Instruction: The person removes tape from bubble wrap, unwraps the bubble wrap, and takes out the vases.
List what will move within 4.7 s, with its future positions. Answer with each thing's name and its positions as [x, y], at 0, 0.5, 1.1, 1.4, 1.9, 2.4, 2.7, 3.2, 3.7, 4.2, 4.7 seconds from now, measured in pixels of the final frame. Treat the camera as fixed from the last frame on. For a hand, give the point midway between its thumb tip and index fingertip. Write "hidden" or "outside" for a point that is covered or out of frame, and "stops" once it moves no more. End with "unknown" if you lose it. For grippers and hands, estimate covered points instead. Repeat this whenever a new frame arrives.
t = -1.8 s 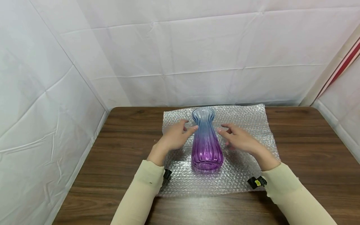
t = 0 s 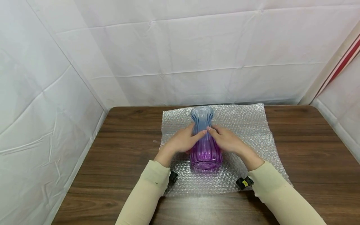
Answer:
blue and purple glass vase: [205, 140] [203, 136] [199, 132] [197, 131] [195, 128] [190, 127] [187, 125] [182, 124] [176, 120] [169, 119] [162, 119]
left hand: [203, 125] [201, 123] [194, 121] [193, 120] [192, 119] [188, 122] [186, 123] [182, 124] [176, 120] [170, 119] [163, 120]
right hand: [210, 125] [209, 123] [203, 120] [202, 118] [199, 117] [193, 119] [190, 120] [185, 120] [181, 116] [175, 115] [168, 116]

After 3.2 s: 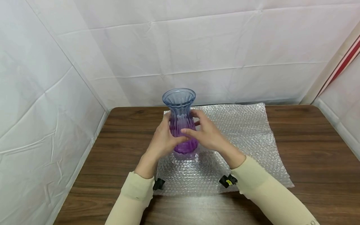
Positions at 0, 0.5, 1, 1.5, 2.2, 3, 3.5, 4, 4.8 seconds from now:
blue and purple glass vase: [182, 124] [176, 120] [170, 119] [163, 120] [154, 117] [147, 115] [141, 114] [138, 113] [135, 112]
left hand: [183, 124] [177, 120] [171, 119] [164, 120] [155, 117] [149, 116] [143, 115] [140, 114] [138, 112]
right hand: [186, 120] [182, 116] [176, 115] [169, 116] [160, 113] [154, 111] [150, 111] stops

